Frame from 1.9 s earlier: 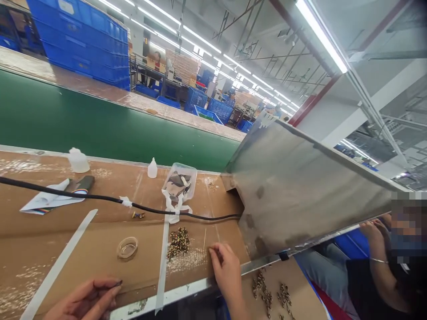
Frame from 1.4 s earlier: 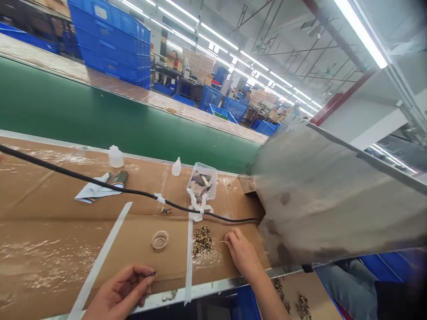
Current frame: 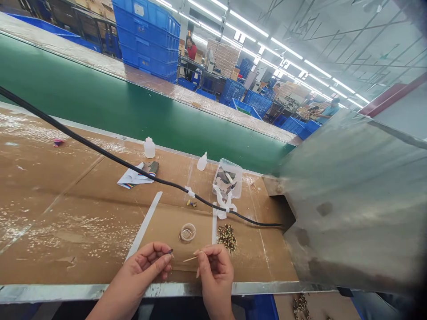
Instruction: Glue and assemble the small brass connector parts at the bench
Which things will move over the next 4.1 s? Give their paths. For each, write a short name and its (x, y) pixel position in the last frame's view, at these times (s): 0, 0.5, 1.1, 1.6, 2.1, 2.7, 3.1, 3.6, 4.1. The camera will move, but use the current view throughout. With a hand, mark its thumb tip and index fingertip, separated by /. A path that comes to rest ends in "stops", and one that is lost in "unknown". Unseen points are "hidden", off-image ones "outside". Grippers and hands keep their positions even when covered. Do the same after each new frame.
small dark blue connector part: (171, 252) (176, 260) (175, 262) stops
left hand: (173, 252)/(171, 251) (177, 261)/(176, 261) (177, 262)/(179, 265) (174, 261)/(178, 263) (174, 262)/(177, 258) (172, 263)/(175, 259) stops
right hand: (202, 252)/(201, 256) (183, 264)/(180, 260) (178, 268)/(175, 267) (179, 267)/(175, 265) (180, 267)/(176, 264) (178, 268)/(174, 266) stops

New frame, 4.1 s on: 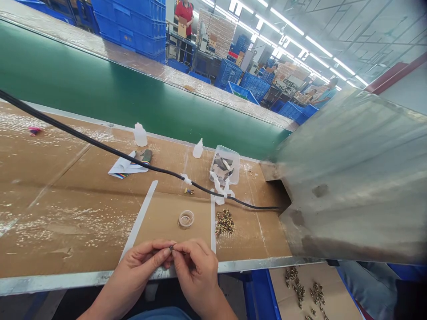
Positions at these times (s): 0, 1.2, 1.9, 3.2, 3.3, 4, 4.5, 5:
small dark blue connector part: (171, 248) (172, 248) (171, 247) (170, 246) (170, 246) (171, 247) (175, 249) (179, 254)
small brass connector: hidden hidden hidden hidden hidden (218, 231) (213, 247) (188, 251)
left hand: (169, 251)/(173, 245) (169, 250)/(174, 245) (169, 250)/(172, 247) (167, 251)/(169, 243) (166, 251)/(168, 244) (167, 249)/(170, 244) (172, 250)/(176, 249) (179, 254)/(183, 254)
right hand: (177, 254)/(172, 255) (178, 254)/(171, 252) (178, 253)/(172, 254) (199, 240)/(195, 232) (200, 240)/(196, 233) (220, 237)/(218, 236) (216, 241)/(213, 239) (192, 251)/(189, 248)

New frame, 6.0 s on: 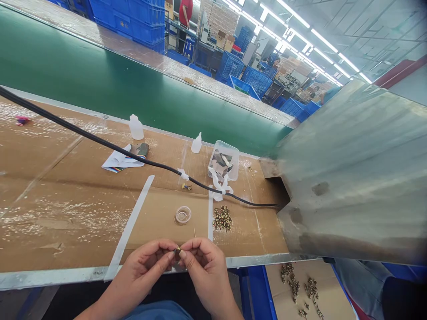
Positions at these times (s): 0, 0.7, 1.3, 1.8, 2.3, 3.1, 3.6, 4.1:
left hand: (174, 255)/(179, 253) (174, 256)/(178, 256) (174, 256)/(178, 256) (174, 257)/(177, 256) (173, 256)/(177, 259) (174, 259)/(177, 260) (173, 258)/(178, 257) (173, 260)/(180, 262)

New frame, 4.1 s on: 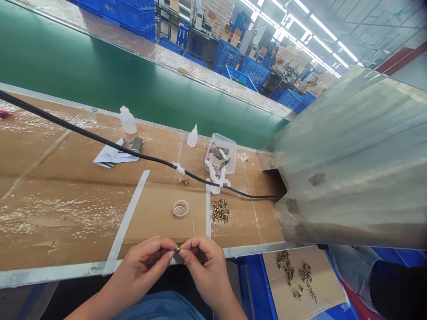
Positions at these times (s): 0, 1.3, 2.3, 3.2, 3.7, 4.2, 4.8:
small dark blue connector part: (175, 252) (178, 250) (174, 264) (176, 257) stops
small brass connector: (178, 250) (181, 248) (174, 268) (180, 256) stops
left hand: (171, 253)/(178, 254) (172, 253)/(180, 255) (167, 264)/(178, 265) (169, 258)/(176, 263) (169, 256)/(174, 259) (170, 260)/(174, 267) (172, 256)/(173, 267)
right hand: (182, 252)/(178, 255) (181, 249)/(181, 253) (183, 273)/(175, 272) (180, 257)/(182, 261) (180, 256)/(180, 262) (179, 258)/(180, 265) (177, 255)/(179, 262)

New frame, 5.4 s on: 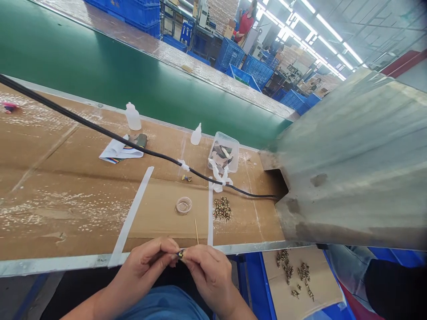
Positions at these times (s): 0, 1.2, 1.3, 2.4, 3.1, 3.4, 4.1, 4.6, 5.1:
small dark blue connector part: (177, 254) (179, 259) (179, 259) (179, 248) (179, 246) (174, 244) (170, 245) (175, 243) (173, 229)
small brass connector: (180, 254) (179, 263) (179, 264) (183, 249) (183, 245) (188, 243) (175, 244) (181, 243) (205, 223)
left hand: (172, 253)/(179, 258) (170, 258)/(178, 260) (170, 258)/(177, 262) (178, 251)/(183, 248) (178, 251)/(181, 248) (173, 246)/(175, 242) (167, 246)/(169, 242) (173, 249)/(175, 243) (173, 236)/(174, 231)
right hand: (186, 260)/(181, 260) (190, 271)/(181, 265) (191, 271)/(181, 266) (185, 250)/(184, 253) (185, 245)/(185, 249) (190, 243)/(190, 247) (176, 244)/(176, 249) (185, 242)/(185, 245) (213, 224)/(210, 223)

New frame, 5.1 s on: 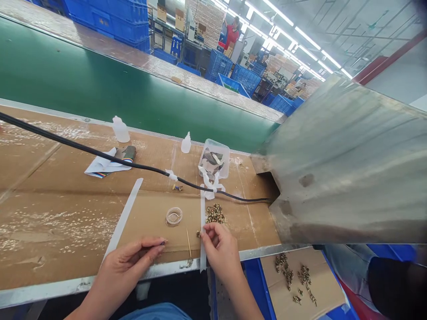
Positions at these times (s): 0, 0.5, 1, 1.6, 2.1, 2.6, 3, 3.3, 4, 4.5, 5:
wooden toothpick: (189, 244) (183, 241) (180, 241) (181, 236) (177, 229) (174, 213) (174, 212) (173, 213) (161, 225) (160, 226) (162, 221)
small dark blue connector part: (163, 243) (163, 239) (161, 241) (160, 240) (160, 240) (159, 232) stops
left hand: (163, 251)/(164, 245) (162, 244)/(163, 239) (162, 244)/(163, 241) (160, 244)/(162, 241) (161, 245)/(162, 241) (159, 237)/(161, 233) (159, 238)/(160, 233) stops
right hand: (205, 234)/(203, 233) (193, 243)/(190, 246) (201, 248)/(189, 246) (190, 224)/(191, 227) (193, 221)/(196, 221) (187, 216)/(183, 219) (184, 218)/(182, 221) (184, 220)/(181, 221) (188, 229)/(185, 236) (184, 235)/(179, 237) (189, 230)/(184, 235)

